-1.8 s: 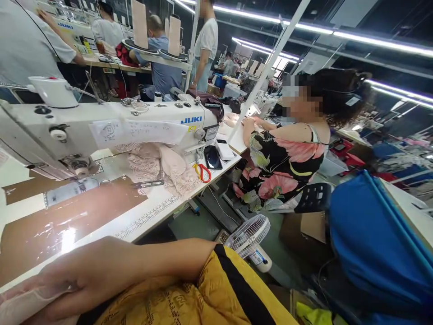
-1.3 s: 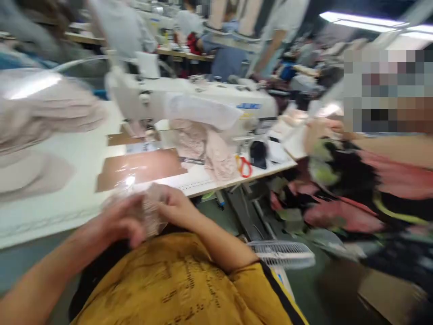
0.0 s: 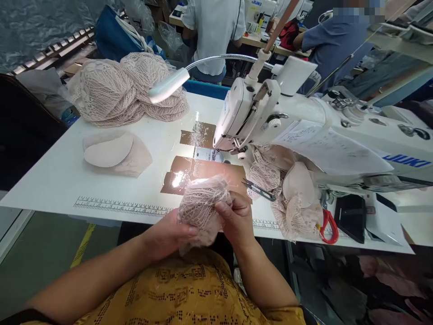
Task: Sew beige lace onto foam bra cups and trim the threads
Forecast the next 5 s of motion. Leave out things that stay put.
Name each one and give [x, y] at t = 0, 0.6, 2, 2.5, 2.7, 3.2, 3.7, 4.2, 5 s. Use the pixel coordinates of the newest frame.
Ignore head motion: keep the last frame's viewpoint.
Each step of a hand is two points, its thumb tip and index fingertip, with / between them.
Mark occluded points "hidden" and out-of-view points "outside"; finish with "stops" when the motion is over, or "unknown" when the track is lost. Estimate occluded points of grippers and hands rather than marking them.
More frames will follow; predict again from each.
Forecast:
beige lace foam bra cup: [202, 209] [194, 219] [197, 205] [177, 158] [184, 160] [186, 161] [191, 153] [192, 151] [193, 192]
left hand: [196, 228]/[209, 211] [199, 220]/[195, 213] [201, 178]/[198, 188] [197, 162]/[196, 167] [204, 178]/[205, 180] [206, 167]/[209, 168] [210, 161]/[214, 161] [207, 159]/[212, 152] [204, 179]/[209, 167]
right hand: [218, 201]/[219, 208] [197, 214]/[199, 210] [209, 180]/[208, 184] [228, 174]/[220, 172] [219, 170]/[209, 167] [219, 173]/[210, 168] [222, 171]/[212, 162] [223, 172]/[212, 163] [219, 174]/[210, 166]

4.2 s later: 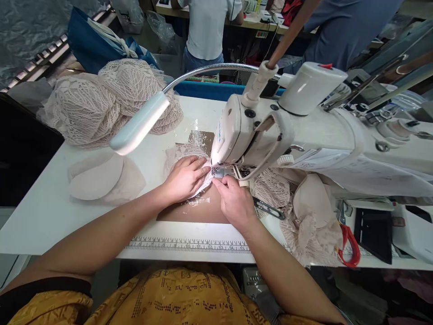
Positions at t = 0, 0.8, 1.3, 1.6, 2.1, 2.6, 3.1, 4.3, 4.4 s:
beige lace foam bra cup: [188, 168] [192, 217] [189, 209] [188, 198] [185, 191] stops
left hand: [205, 177]/[211, 167] [203, 202]/[208, 186] [203, 193]/[211, 175] [197, 187]/[210, 176] [203, 199]/[198, 200] [198, 196]/[196, 199] [200, 203]/[209, 202] [202, 192]/[212, 186] [202, 193]/[212, 185]
right hand: [224, 190]/[212, 178] [220, 194]/[209, 184] [221, 188]/[212, 179] [221, 188]/[212, 181] [224, 199]/[214, 193] [223, 205]/[216, 199] [223, 211]/[210, 207] [224, 207]/[213, 202] [225, 207]/[213, 203]

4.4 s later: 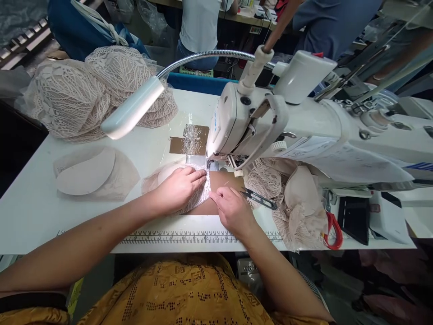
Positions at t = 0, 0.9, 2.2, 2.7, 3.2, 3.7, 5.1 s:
beige lace foam bra cup: [179, 183] [177, 164] [176, 158] [187, 195] [187, 196] [185, 186] [185, 166]
left hand: [198, 186]/[207, 178] [198, 176]/[208, 172] [197, 168]/[207, 163] [199, 180]/[201, 176] [200, 187]/[209, 176] [199, 178]/[208, 172] [203, 174]/[208, 170]
right hand: [220, 199]/[209, 195] [216, 184]/[207, 177] [215, 179]/[205, 172] [218, 180]/[207, 174] [215, 183]/[207, 177] [215, 181]/[207, 171] [213, 181]/[207, 172]

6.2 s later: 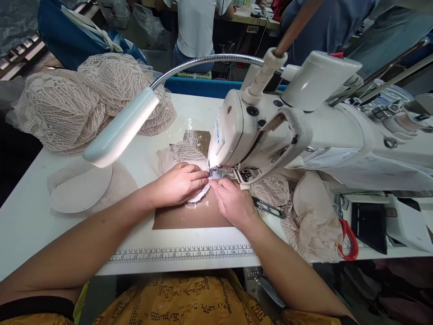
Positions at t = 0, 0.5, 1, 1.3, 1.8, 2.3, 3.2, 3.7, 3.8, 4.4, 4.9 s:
beige lace foam bra cup: [184, 172] [184, 171] [184, 171] [184, 172] [183, 171] [184, 172] [178, 172] [179, 167] [176, 163] [166, 158] [161, 156]
beige lace foam bra cup: [89, 187] [89, 187] [89, 187] [89, 187] [89, 187] [89, 187] [89, 187] [89, 187] [89, 187] [89, 187] [97, 223]
left hand: [202, 189]/[211, 182] [203, 196]/[200, 189] [203, 191]/[198, 192] [203, 196]/[201, 195] [203, 199]/[200, 198] [208, 200]/[203, 199] [205, 190]/[207, 183] [201, 180]/[206, 173] [199, 175]/[203, 168] [172, 161]/[171, 147] [79, 228]/[83, 226]
right hand: [219, 191]/[209, 181] [219, 191]/[210, 184] [217, 195]/[210, 191] [216, 195]/[209, 192] [213, 197]/[204, 191] [217, 197]/[208, 193] [218, 194]/[208, 189] [218, 189]/[207, 179] [218, 190]/[208, 181] [216, 192]/[209, 184] [217, 194]/[208, 188]

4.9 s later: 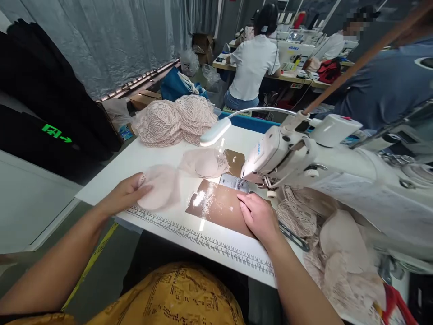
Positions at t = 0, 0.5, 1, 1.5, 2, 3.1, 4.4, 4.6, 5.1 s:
beige lace foam bra cup: [161, 188] [224, 220] [222, 222] [219, 212] [215, 209] [215, 192] [216, 191] [216, 191] [218, 187]
left hand: [153, 186]/[150, 188] [225, 192]/[231, 187] [231, 205]/[234, 201] [231, 202]/[238, 188] [227, 196]/[238, 187] [231, 192]/[234, 188] [232, 196]/[241, 192] [231, 194]/[241, 192] [235, 192]/[242, 188]
right hand: [244, 202]/[236, 195] [238, 211]/[234, 215] [239, 204]/[236, 200] [238, 200]/[238, 192] [240, 200]/[240, 193] [247, 199]/[239, 191] stops

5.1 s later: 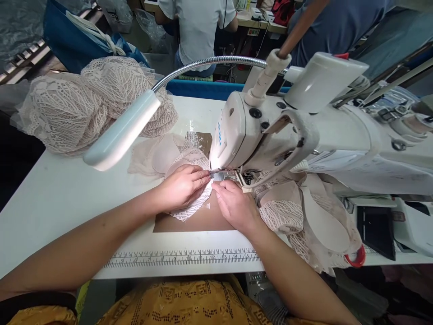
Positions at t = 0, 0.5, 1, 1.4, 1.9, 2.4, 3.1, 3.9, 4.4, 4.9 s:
beige lace foam bra cup: [187, 186] [186, 183] [186, 179] [187, 178] [188, 174] [187, 174] [187, 172] [186, 165] [187, 182] [182, 190]
left hand: [206, 188]/[213, 179] [202, 191]/[209, 177] [201, 196]/[211, 189] [204, 193]/[211, 179] [205, 193]/[209, 176] [204, 193]/[209, 176] [205, 192]/[212, 182] [201, 182]/[210, 177] [197, 208]/[198, 184] [192, 205]/[193, 206]
right hand: [220, 193]/[211, 183] [220, 193]/[209, 186] [219, 195]/[209, 189] [220, 191]/[211, 183] [222, 201]/[210, 195] [218, 205]/[208, 201] [220, 205]/[213, 203] [222, 194]/[212, 183] [220, 194]/[211, 184] [220, 195]/[210, 188]

